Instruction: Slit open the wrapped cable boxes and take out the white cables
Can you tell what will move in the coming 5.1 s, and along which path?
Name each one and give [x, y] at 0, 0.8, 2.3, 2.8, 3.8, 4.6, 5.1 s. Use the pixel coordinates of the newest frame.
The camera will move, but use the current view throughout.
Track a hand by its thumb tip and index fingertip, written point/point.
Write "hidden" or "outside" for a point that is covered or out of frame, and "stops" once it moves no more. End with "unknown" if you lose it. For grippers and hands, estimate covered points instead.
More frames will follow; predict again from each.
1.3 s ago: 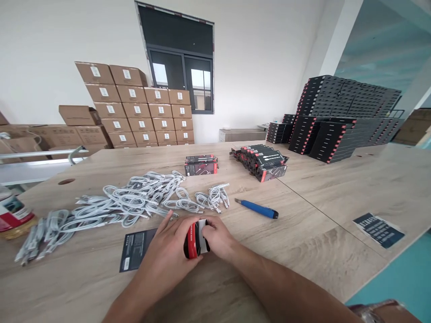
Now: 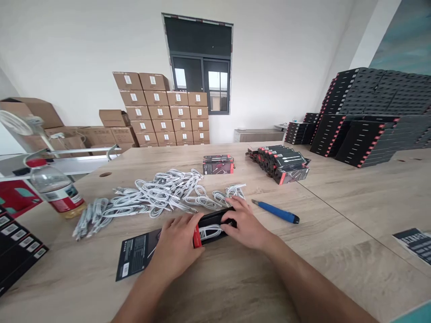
black and red cable box: [155, 248] [150, 257] [182, 215] [200, 226] [209, 243] [219, 256] [212, 237]
coiled white cable: [211, 231] [233, 190] hidden hidden hidden hidden hidden
left hand: [197, 244]/[204, 216] [198, 249]/[203, 219] [198, 217]/[179, 202] [193, 219]/[180, 197] [189, 235]/[202, 222] [199, 232]/[208, 222] [196, 229]/[200, 215]
right hand: [223, 225]/[222, 225] [241, 195]/[239, 193] [215, 223]/[210, 207] [213, 238]/[214, 207] [226, 233]/[217, 224] [222, 226]/[211, 226] [227, 271]/[198, 252]

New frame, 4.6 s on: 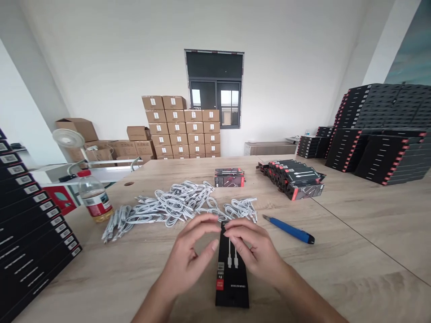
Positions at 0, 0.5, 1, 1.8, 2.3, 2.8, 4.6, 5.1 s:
black and red cable box: [232, 266] [224, 248] [230, 251] [228, 261] [227, 260] [227, 261] outside outside
left hand: [214, 240]/[222, 232] [210, 238]/[214, 225] [221, 245]/[217, 210] [214, 238]/[223, 231] stops
right hand: [234, 236]/[225, 236] [239, 284]/[212, 261] [240, 234]/[237, 217] [241, 233]/[233, 229] [242, 235]/[234, 233] [242, 237]/[233, 236] unknown

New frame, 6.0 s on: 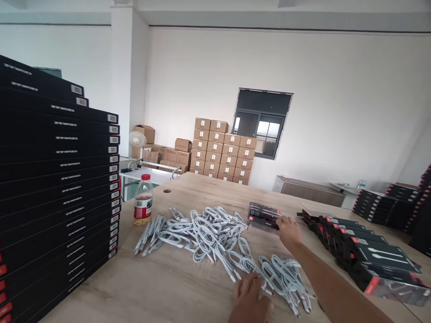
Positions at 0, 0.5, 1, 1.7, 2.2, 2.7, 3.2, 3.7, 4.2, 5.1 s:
black and red cable box: [265, 212] [284, 246] outside [246, 297] [241, 276] [239, 273] [232, 271] [234, 274] [234, 275] [261, 311]
blue utility knife: outside outside outside [358, 275] [305, 280] [280, 287] [267, 320] outside outside [286, 304]
left hand: [260, 316]/[268, 308] [272, 304]/[276, 305] [265, 313]/outside [234, 259]/[262, 273] [236, 268]/[236, 260] [224, 251]/[240, 252] [219, 253]/[231, 249] [220, 254]/[233, 248] [220, 255]/[232, 247] [243, 266]/[266, 296]
right hand: [280, 231]/[274, 226] [316, 246]/[305, 235] [341, 316]/[328, 285] [365, 296]/[345, 295] [309, 293]/[294, 301] [284, 304]/[273, 286] outside/[266, 309] outside/[265, 310] outside/[263, 310] [292, 320]/[285, 292]

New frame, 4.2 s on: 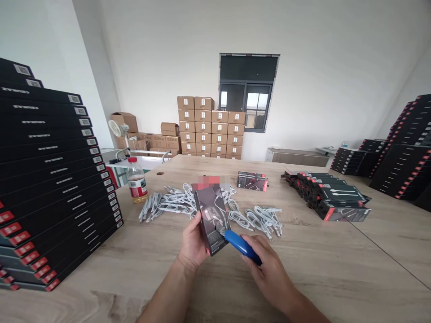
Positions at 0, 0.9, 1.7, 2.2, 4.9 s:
black and red cable box: [211, 217] [231, 234] [229, 224] [199, 214] [218, 215]
blue utility knife: [240, 244] [253, 230] [259, 230] [257, 264] [262, 265]
left hand: [203, 209]/[215, 203] [224, 214]/[241, 229] [222, 213]/[238, 222] [198, 207]/[205, 204] [208, 205]/[226, 205]
right hand: [245, 253]/[238, 237] [258, 238]/[254, 224] [265, 238]/[261, 223] [272, 270]/[257, 261] outside

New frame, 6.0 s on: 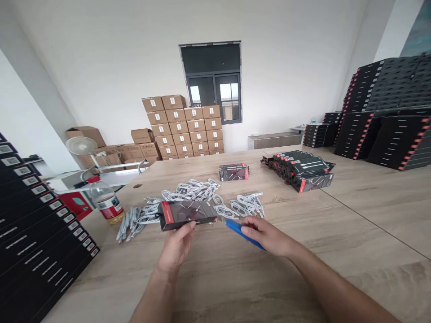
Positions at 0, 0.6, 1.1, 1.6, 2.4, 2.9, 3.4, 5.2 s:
black and red cable box: [188, 214] [205, 219] [206, 219] [219, 219] [216, 225] [205, 219] [227, 232] [225, 245]
blue utility knife: [242, 232] [229, 233] [225, 216] [241, 209] [262, 200] [292, 216] [299, 220] [299, 220]
clear plastic wrap: hidden hidden hidden hidden hidden hidden [228, 235] [225, 249]
left hand: [195, 219]/[185, 202] [216, 228]/[208, 209] [224, 233]/[205, 200] [233, 234]/[219, 207] [220, 236]/[223, 221] [196, 211]/[209, 205] [218, 216]/[235, 221] [226, 226]/[236, 229]
right hand: [242, 231]/[246, 237] [227, 234]/[227, 236] [226, 224]/[224, 225] unknown

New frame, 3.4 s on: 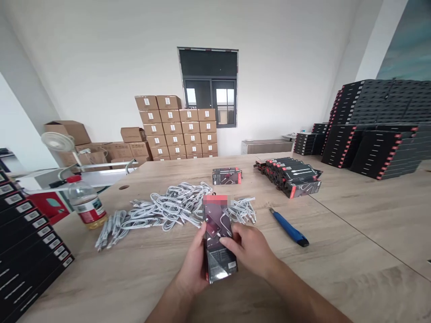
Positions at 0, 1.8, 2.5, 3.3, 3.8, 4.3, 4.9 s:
black and red cable box: [219, 239] [216, 253] [169, 220] [194, 271] [183, 264] [180, 249] [187, 240]
clear plastic wrap: [220, 242] [216, 257] [242, 244] hidden hidden hidden hidden
left hand: [210, 221]/[227, 227] [218, 232]/[228, 235] [162, 218]/[167, 211] [215, 240]/[209, 231] [212, 252]/[209, 229] [215, 246]/[217, 221] [217, 249]/[229, 226]
right hand: [223, 238]/[235, 244] [232, 236]/[227, 238] [261, 232]/[267, 243] unknown

